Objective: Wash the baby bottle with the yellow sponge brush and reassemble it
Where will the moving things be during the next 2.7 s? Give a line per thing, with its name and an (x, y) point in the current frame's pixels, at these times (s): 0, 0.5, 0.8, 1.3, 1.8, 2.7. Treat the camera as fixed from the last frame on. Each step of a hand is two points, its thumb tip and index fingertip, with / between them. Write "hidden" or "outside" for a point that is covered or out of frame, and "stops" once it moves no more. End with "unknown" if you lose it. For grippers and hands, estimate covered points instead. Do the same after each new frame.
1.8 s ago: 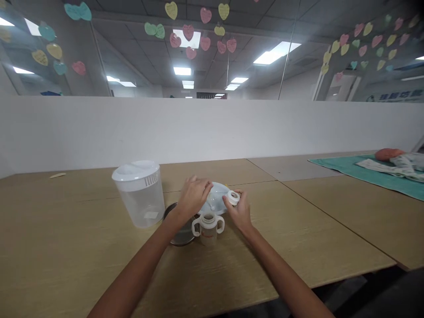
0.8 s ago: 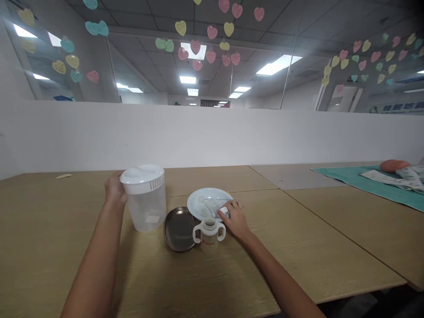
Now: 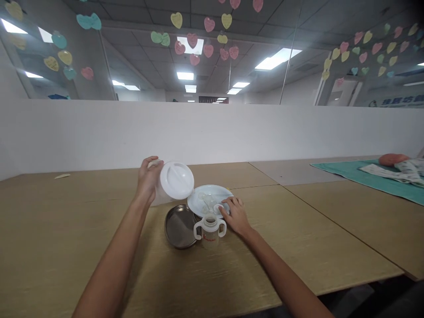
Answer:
translucent pitcher with white lid: (168, 183) (176, 185) (175, 182) (182, 190) stops
left hand: (164, 163)/(157, 158) (186, 172)/(184, 164) (181, 167)/(177, 160) (196, 173)/(198, 168) (192, 171)/(193, 164) (187, 169)/(188, 161)

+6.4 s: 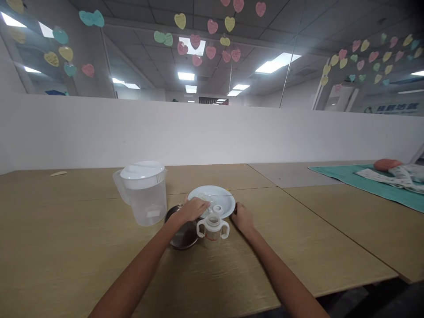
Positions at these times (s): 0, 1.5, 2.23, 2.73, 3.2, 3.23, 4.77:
yellow sponge brush with green handle: hidden (217, 195) (226, 192) stops
clear nipple with weighted straw: (208, 207) (201, 180) (176, 211) (164, 226) (179, 225) (179, 225) (174, 230)
clear bottle cap: hidden hidden (206, 204) (206, 204) (206, 204) (206, 204) (199, 184)
left hand: (209, 203)/(210, 208) (203, 180)/(207, 183) (179, 205)/(179, 205) (181, 208)/(179, 207) (192, 206)/(190, 207) (192, 206)/(190, 207) (202, 182)/(193, 175)
right hand: (234, 211)/(234, 209) (232, 207)/(227, 199) (238, 204)/(236, 201) (237, 205)/(235, 204) (237, 205)/(235, 204) stops

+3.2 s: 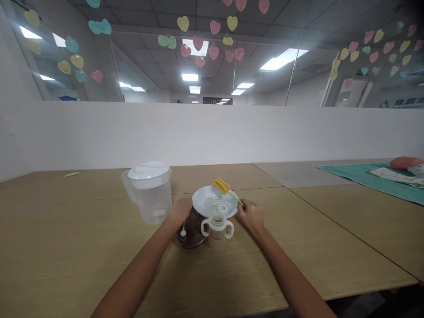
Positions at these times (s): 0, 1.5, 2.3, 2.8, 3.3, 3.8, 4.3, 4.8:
yellow sponge brush with green handle: (230, 193) (232, 192) (224, 199) (230, 192) (230, 192) (226, 195) (228, 195) (234, 202)
clear bottle cap: (211, 203) (203, 183) (203, 191) (189, 213) (189, 214) stops
clear silicone nipple: hidden hidden hidden hidden (208, 207) (204, 186) (200, 195) (189, 228)
left hand: (196, 205)/(194, 206) (206, 182)/(197, 175) (205, 199)/(207, 181) (192, 221)/(198, 197) (209, 206)/(212, 206) (207, 190)/(204, 181) (200, 199)/(202, 199) (191, 225)/(193, 220)
right hand: (242, 204)/(239, 203) (241, 205)/(236, 201) (239, 208)/(236, 205) (243, 204)/(241, 204) (242, 203)/(241, 204) (238, 206)/(234, 201) (237, 204)/(240, 197) (244, 199)/(254, 207)

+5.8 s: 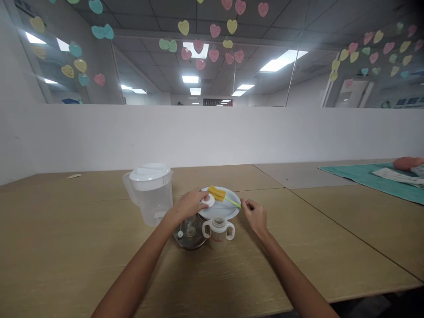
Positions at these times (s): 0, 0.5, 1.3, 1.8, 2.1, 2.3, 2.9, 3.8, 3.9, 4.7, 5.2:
baby bottle with white handles: (218, 232) (218, 232) (218, 232) (223, 232) (205, 188) (195, 187) (192, 189) (192, 180) (194, 184) (228, 231) (226, 231)
white bottle collar ring: (209, 200) (185, 222) (191, 231) stops
yellow sponge brush with green handle: (226, 199) (226, 202) (222, 200) (230, 192) (242, 189) (228, 191) (221, 200) (239, 184) (244, 181) (243, 206) (243, 222)
left hand: (208, 205)/(206, 203) (191, 224)/(188, 217) (212, 212)/(204, 218) (228, 242)/(228, 222) (215, 199)/(211, 180) (203, 190)/(203, 177) (199, 191)/(208, 182) (201, 188)/(208, 184) (202, 190)/(209, 185) (234, 244)/(237, 209) (214, 202)/(217, 197)
right hand: (242, 199)/(244, 211) (244, 200)/(245, 212) (240, 208)/(237, 207) (247, 205)/(242, 203) (251, 205)/(248, 199) (244, 209)/(238, 202) (239, 216)/(232, 208) (255, 202)/(251, 200) (257, 199)/(255, 196) (238, 214)/(240, 219) (245, 206)/(244, 211)

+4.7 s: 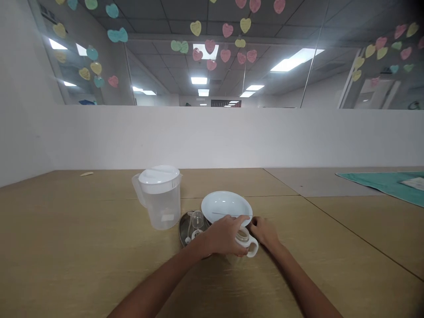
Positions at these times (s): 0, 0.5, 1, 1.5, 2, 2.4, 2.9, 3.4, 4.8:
yellow sponge brush with green handle: (257, 215) (256, 231) stops
clear nipple with weighted straw: (189, 229) (189, 229) (189, 229) (187, 238) (179, 233) (225, 198) (230, 203) (231, 203) (225, 202)
thin wire straw brush: (225, 215) (225, 215) (242, 222) (236, 215) (243, 216) (256, 212) (261, 217) (272, 225) (255, 218)
left hand: (248, 257)/(250, 218) (226, 210)/(229, 204) (191, 224)/(189, 225) (194, 229)/(192, 226) (194, 213)/(192, 211) (219, 192)/(225, 191) (225, 201)/(230, 201) (225, 200)/(230, 200) (228, 200)/(235, 197)
right hand: (249, 221)/(251, 227) (257, 213)/(255, 219) (253, 208)/(252, 218) (257, 202)/(253, 204) (269, 199)/(268, 200) (265, 195)/(268, 201) (267, 193)/(261, 195) (271, 194)/(263, 197) (247, 198)/(239, 196)

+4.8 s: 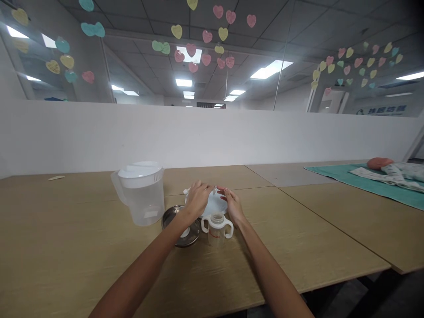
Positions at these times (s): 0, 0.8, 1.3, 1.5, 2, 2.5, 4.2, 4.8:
white bottle collar ring: (185, 232) (185, 232) (185, 232) (185, 232) (185, 232) (185, 232) (183, 231) (189, 218)
clear nipple with weighted straw: (201, 189) (200, 184) (204, 183) (204, 185) (205, 192) (206, 205) (211, 235) (211, 235)
clear silicone nipple: hidden hidden hidden hidden hidden hidden (183, 226) (183, 213)
thin wire straw brush: (217, 189) (221, 189) (224, 191) (225, 191) (232, 202) (223, 197) (215, 203) hidden
left hand: (208, 192)/(215, 189) (207, 190)/(212, 187) (212, 192)/(215, 187) (209, 191)/(212, 186) (204, 192)/(209, 192) (204, 203)/(209, 204) (185, 229)/(186, 224) (217, 202)/(218, 207)
right hand: (225, 189)/(219, 189) (228, 189)/(230, 199) (229, 188)/(231, 197) (236, 186)/(239, 194) (249, 189)/(248, 198) (237, 194)/(235, 204) (232, 196)/(230, 203) (221, 198)/(208, 191)

